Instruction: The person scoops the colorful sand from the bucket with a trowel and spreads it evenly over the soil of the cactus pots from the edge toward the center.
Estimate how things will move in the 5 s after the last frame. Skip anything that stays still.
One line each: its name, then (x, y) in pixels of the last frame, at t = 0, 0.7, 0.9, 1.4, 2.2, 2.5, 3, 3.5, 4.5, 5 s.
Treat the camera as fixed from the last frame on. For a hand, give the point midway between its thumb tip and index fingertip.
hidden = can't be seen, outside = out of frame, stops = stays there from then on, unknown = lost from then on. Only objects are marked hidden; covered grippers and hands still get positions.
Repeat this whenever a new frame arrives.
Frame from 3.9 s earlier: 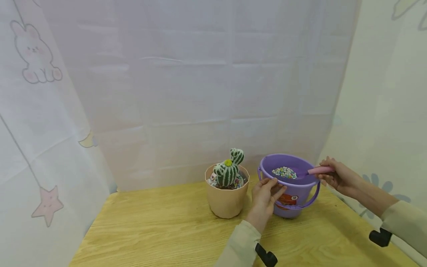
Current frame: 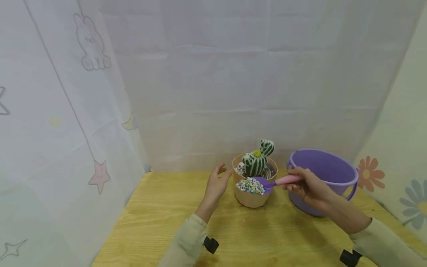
purple trowel with pink handle: (270, 184) (274, 176) (275, 176) (274, 176) (274, 177) (274, 177) (274, 177) (272, 177) (268, 177) (271, 176)
left hand: (222, 165) (230, 169) stops
right hand: (280, 175) (284, 168) (284, 168) (281, 169) (283, 166) (283, 166) (283, 167) (281, 169) (273, 171) (277, 168)

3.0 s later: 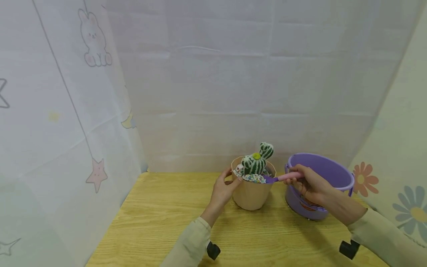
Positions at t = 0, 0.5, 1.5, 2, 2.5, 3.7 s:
purple trowel with pink handle: (273, 179) (271, 180) (267, 180) (271, 178) (281, 174) hidden
right hand: (282, 170) (280, 171) (272, 174) (276, 171) (287, 164) unknown

